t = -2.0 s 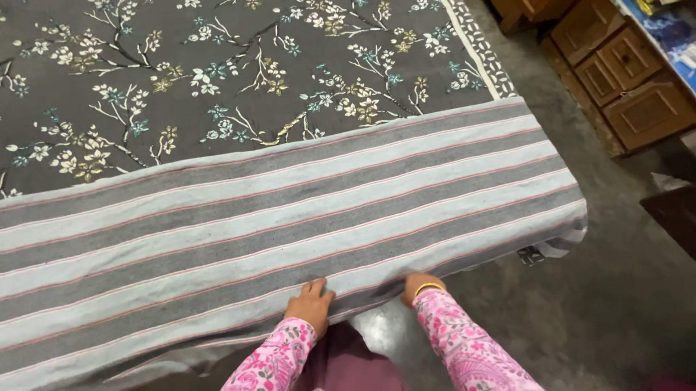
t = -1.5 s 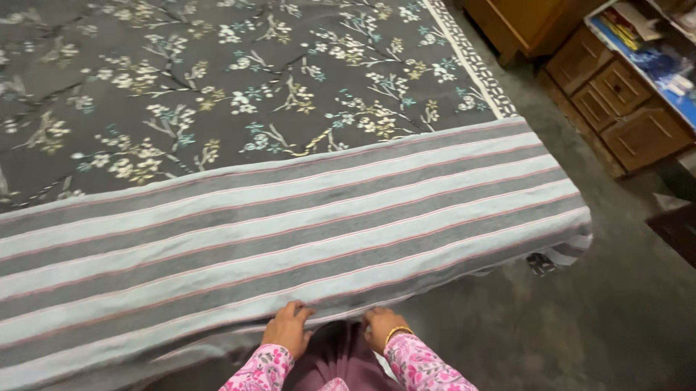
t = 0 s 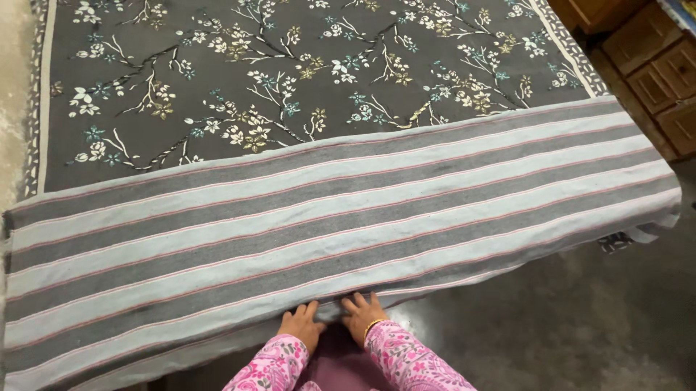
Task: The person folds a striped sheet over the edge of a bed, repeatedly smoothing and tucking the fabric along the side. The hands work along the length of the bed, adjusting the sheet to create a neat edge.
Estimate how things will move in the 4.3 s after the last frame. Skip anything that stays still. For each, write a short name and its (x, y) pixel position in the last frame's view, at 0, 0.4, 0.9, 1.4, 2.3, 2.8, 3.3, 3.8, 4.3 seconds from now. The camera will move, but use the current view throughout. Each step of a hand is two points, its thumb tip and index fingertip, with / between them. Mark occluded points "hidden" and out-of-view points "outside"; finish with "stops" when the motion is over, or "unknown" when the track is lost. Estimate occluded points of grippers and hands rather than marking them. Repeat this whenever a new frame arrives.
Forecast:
grey striped sheet: (343, 223) (334, 221) (328, 227) (311, 227) (310, 237) (296, 232) (275, 235) (258, 228) (252, 228)
left hand: (318, 331)/(323, 328) (321, 325)/(326, 321) (312, 351)/(315, 328) (231, 340)/(235, 336) (213, 346)/(222, 352) (166, 354)/(167, 373) (128, 366)/(135, 373) (84, 376)/outside outside
right hand: (352, 329)/(345, 320) (353, 338)/(345, 319) (352, 335)/(343, 312) (298, 345)/(282, 332) (247, 363)/(226, 360) (236, 365)/(215, 359) (237, 363)/(215, 356) (212, 356)/(186, 345) (213, 351)/(183, 339)

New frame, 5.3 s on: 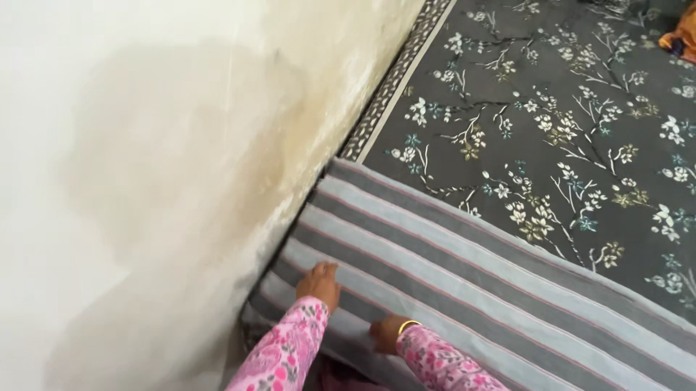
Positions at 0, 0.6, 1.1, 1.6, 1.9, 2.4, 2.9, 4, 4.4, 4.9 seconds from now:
grey striped sheet: (495, 310) (481, 327) (487, 326) (488, 317) (485, 314) (492, 316) (497, 311) (527, 334) (562, 340) (545, 351)
left hand: (338, 286)/(335, 266) (324, 264)/(325, 243) (332, 253)/(339, 235) (348, 237)/(354, 216) (353, 227)/(360, 208) (355, 217)/(355, 218) (353, 210)/(356, 208) (344, 217)/(337, 213) (413, 258)/(416, 242) (422, 253)/(426, 246)
right hand: (379, 350)/(372, 338) (366, 265)/(370, 252) (371, 268)/(373, 254) (378, 242)/(384, 224) (384, 236)/(389, 226) (386, 234)/(386, 234) (383, 236)/(385, 231) (411, 267)/(420, 247) (463, 289)/(473, 274) (469, 275)/(469, 264)

